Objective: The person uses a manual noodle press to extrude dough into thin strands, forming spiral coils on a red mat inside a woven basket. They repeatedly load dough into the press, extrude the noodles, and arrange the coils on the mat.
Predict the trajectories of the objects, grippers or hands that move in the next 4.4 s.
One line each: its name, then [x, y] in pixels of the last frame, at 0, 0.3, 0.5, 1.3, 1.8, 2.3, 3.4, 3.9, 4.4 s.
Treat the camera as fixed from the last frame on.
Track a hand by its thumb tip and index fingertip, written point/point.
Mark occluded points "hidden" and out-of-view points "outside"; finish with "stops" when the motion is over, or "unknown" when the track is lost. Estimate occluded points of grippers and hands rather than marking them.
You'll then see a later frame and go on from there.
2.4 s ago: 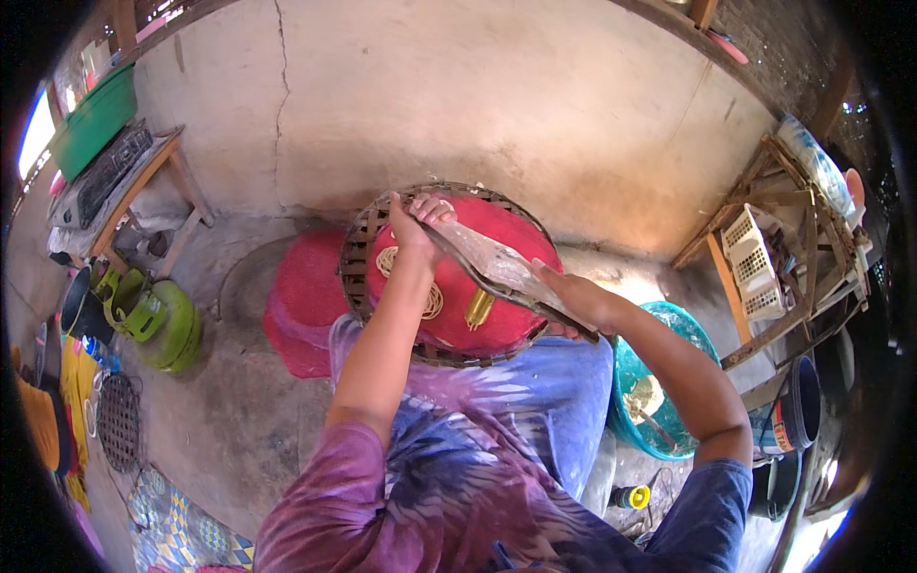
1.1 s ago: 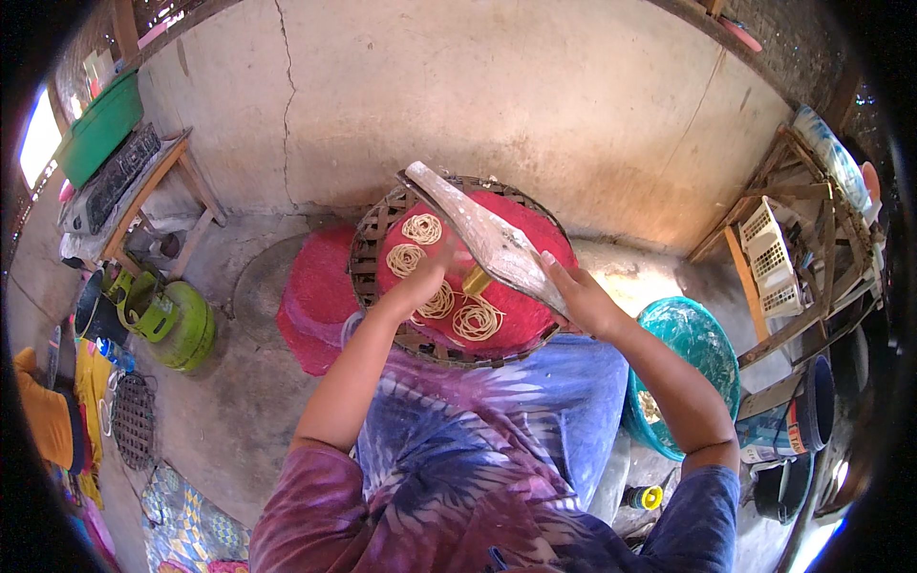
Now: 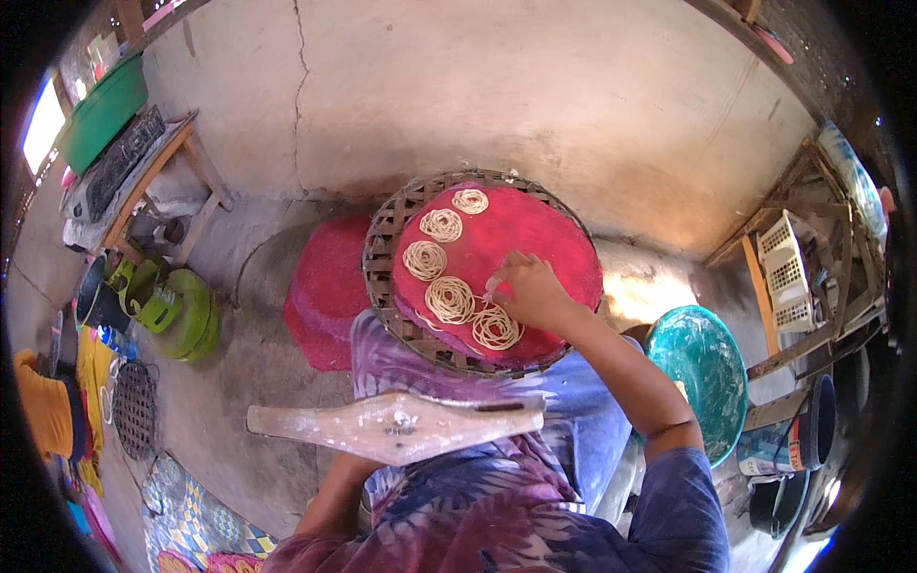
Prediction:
noodle press body with brass barrel: [397, 411] [398, 416] [404, 414] [508, 420] [525, 378] [609, 237] [648, 313] [713, 221] [660, 265]
wooden press plunger: [397, 428] [401, 435] [408, 432] [521, 440] [698, 395] [650, 304] [676, 365] [619, 312] [495, 213]
metal dough knife: [680, 438] [680, 438] [680, 438] [680, 438] [680, 438] [680, 438] [665, 415] [762, 363] [786, 315]
left hand: [421, 432]/[422, 402] [426, 440]/[424, 413] [430, 435]/[426, 411] [529, 438]/[543, 417] [518, 392]/[518, 366] [610, 268]/[616, 257] [664, 338]/[670, 321] [720, 249]/[725, 214] [674, 285]/[672, 255]
right hand: [494, 295]/[495, 285] [492, 300]/[489, 296] [501, 311]/[493, 307] [579, 390]/[536, 328] [718, 312]/[740, 252] [692, 336]/[660, 330] [665, 435]/[667, 433] [765, 409]/[760, 390] [782, 338]/[776, 304]

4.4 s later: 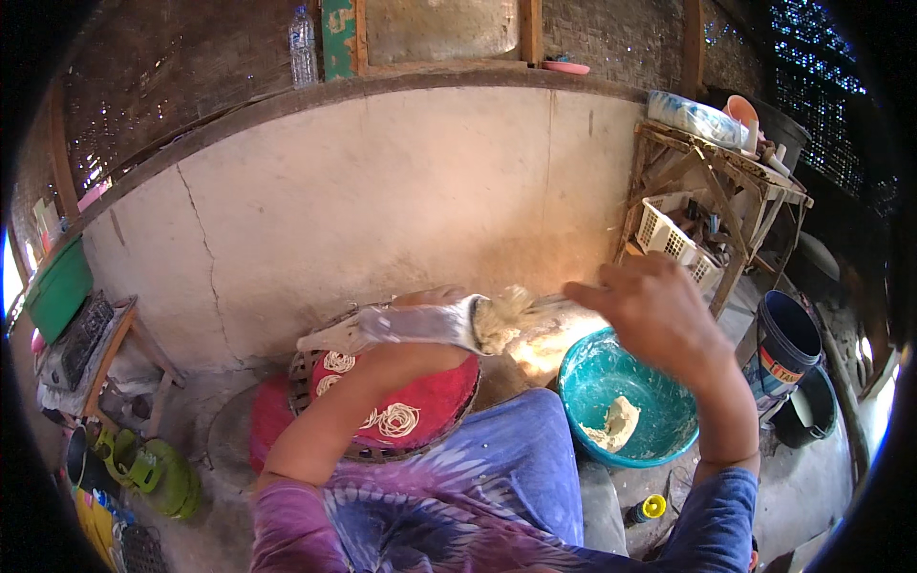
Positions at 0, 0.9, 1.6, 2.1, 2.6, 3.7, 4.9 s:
noodle press body with brass barrel: [466, 324] [390, 284] [410, 285] [445, 300] [386, 292] [413, 440] [400, 372]
wooden press plunger: [330, 338] [303, 351] [342, 355] [339, 343] [299, 333] [528, 395] [426, 334]
metal dough knife: [542, 305] [514, 290] [516, 272] [495, 313] [479, 410] [615, 437] [615, 437]
left hand: [483, 332]/[475, 311] [416, 290]/[405, 271] [442, 297]/[434, 284] [448, 305]/[448, 279] [391, 297]/[381, 277] [435, 453]/[430, 422] [315, 288]/[353, 269]
right hand: [605, 315]/[580, 295] [596, 322]/[567, 289] [592, 314]/[574, 284] [529, 372]/[523, 344] [534, 434]/[518, 413] [536, 418]/[516, 385] [461, 340]/[452, 397]

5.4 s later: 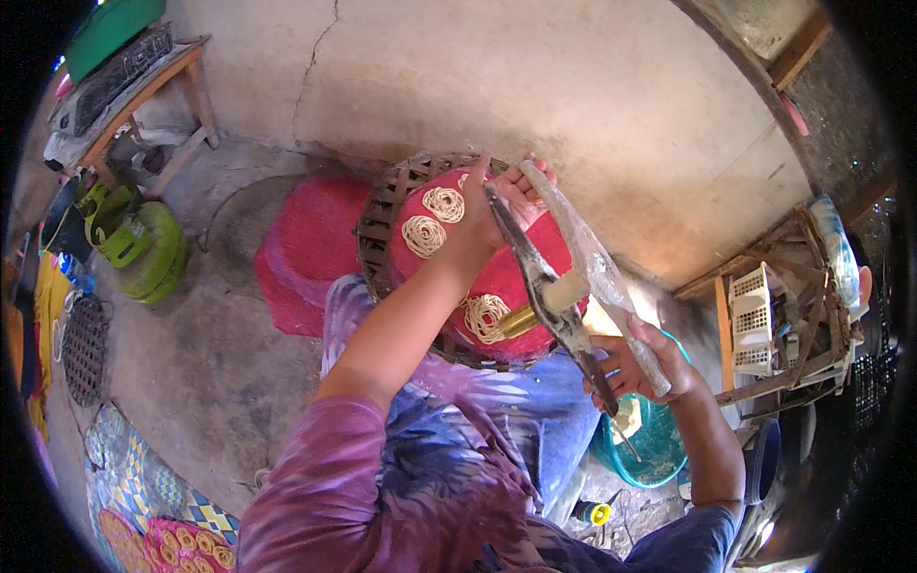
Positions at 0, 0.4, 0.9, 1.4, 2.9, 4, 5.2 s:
noodle press body with brass barrel: [546, 301] [571, 282] [564, 285] [572, 279] [594, 286] [598, 284] [547, 252]
wooden press plunger: [595, 275] [625, 271] [611, 273] [615, 275] [627, 266] [635, 281] [572, 230]
left hand: [478, 148]/[526, 156] [521, 153]/[559, 199] [519, 255]/[517, 288] [506, 280]/[502, 276] [514, 127]/[564, 142] [573, 260]/[560, 280] [474, 119]/[510, 126]
right hand: [632, 316]/[582, 344] [656, 326]/[598, 322] [640, 333]/[587, 322] [633, 339]/[587, 340] [664, 303]/[624, 336] [659, 328]/[619, 346] [612, 251]/[577, 280]

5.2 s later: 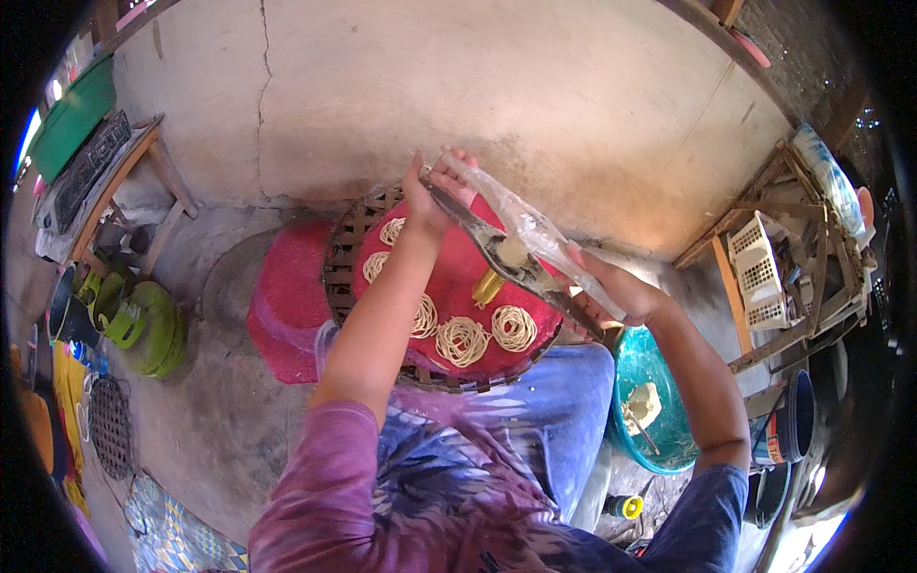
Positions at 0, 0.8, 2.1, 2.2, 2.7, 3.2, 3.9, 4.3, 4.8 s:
noodle press body with brass barrel: [509, 261] [503, 261] [611, 287] [622, 303] [631, 317] [627, 316] [458, 239] [447, 235] [462, 237]
wooden press plunger: [530, 232] [522, 235] [646, 306] [656, 322] [655, 333] [650, 332] [470, 208] [457, 205] [474, 213]
left hand: [410, 144]/[446, 142] [399, 145]/[427, 149] [468, 266]/[466, 253] [459, 265]/[458, 253] [434, 283]/[437, 273] [448, 276]/[451, 274] [370, 139]/[394, 142] [344, 139]/[368, 142] [368, 141]/[395, 145]
right hand: [573, 246]/[547, 282] [573, 257]/[562, 297] [642, 351]/[595, 322] [646, 364]/[602, 328] [644, 367]/[607, 341] [643, 364]/[604, 338] [512, 210]/[497, 240] [500, 208]/[499, 225] [519, 230]/[523, 265]

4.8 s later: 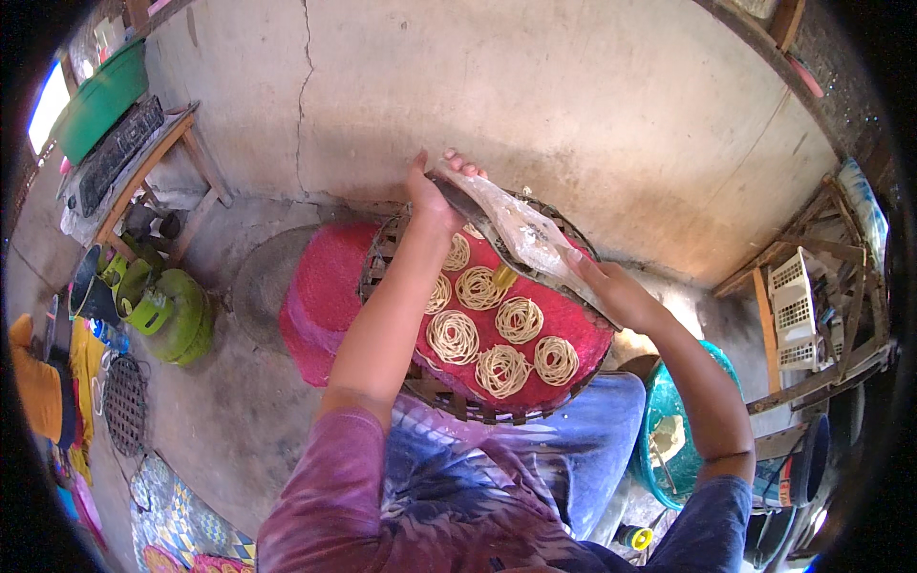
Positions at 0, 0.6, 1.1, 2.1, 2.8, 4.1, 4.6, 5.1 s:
noodle press body with brass barrel: [513, 261] [526, 252] [656, 310] [667, 360] [629, 357] [527, 364] [539, 346] [537, 334]
wooden press plunger: [527, 236] [553, 238] [683, 318] [685, 371] [670, 350] [547, 343] [565, 326] [557, 315]
woven basket with red mat: [487, 307] [487, 307] [487, 307] [489, 300] [506, 307] stops
left hand: [417, 148]/[447, 155] [491, 236]/[493, 252] [455, 269]/[481, 255] [387, 341]/[373, 298] [515, 209]/[502, 152] [398, 227]/[436, 259] [503, 319]/[510, 310] [497, 316]/[501, 322]
right hand: [574, 259]/[571, 294] [595, 272]/[575, 291] [682, 365]/[637, 371] [672, 405]/[638, 390] [675, 403]/[618, 411] [598, 357]/[597, 393] [623, 361]/[598, 387] [607, 351]/[592, 378]

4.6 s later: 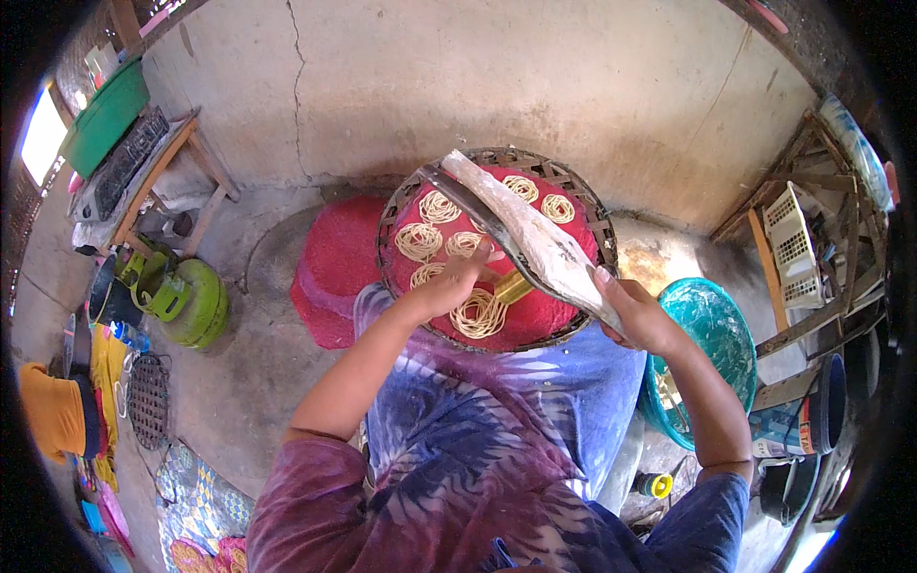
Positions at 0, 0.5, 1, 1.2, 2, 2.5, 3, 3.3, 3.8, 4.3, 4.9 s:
noodle press body with brass barrel: [521, 266] [520, 258] [550, 250] [573, 250] [487, 392] [562, 297] [543, 303] [615, 245] [676, 278] [647, 271] [656, 262]
wooden press plunger: [543, 245] [536, 238] [576, 237] [601, 242] [487, 391] [585, 342] [718, 349] [675, 301] [695, 332] [679, 329] [682, 326]
metal dough knife: [679, 400] [679, 400] [679, 400] [679, 400] [679, 400] [679, 400] [679, 400] [681, 391] [684, 381] [662, 388] [660, 384]
left hand: [488, 248]/[498, 247] [484, 249]/[493, 261] [437, 325]/[435, 276] [357, 343]/[337, 321] [528, 411]/[546, 384] [568, 398]/[574, 387] [565, 320]/[573, 303] [643, 279]/[645, 250] [685, 313]/[690, 266] [662, 289]/[667, 264] [670, 276]/[679, 255]
right hand: [600, 268]/[587, 306] [587, 266]/[581, 300] [617, 269]/[595, 298] [635, 277]/[612, 304] [552, 361]/[549, 345] [548, 366]/[551, 301] [798, 338]/[793, 338] [710, 345]/[696, 335] [699, 404]/[698, 402] [682, 407]/[684, 403] [670, 397]/[673, 405]

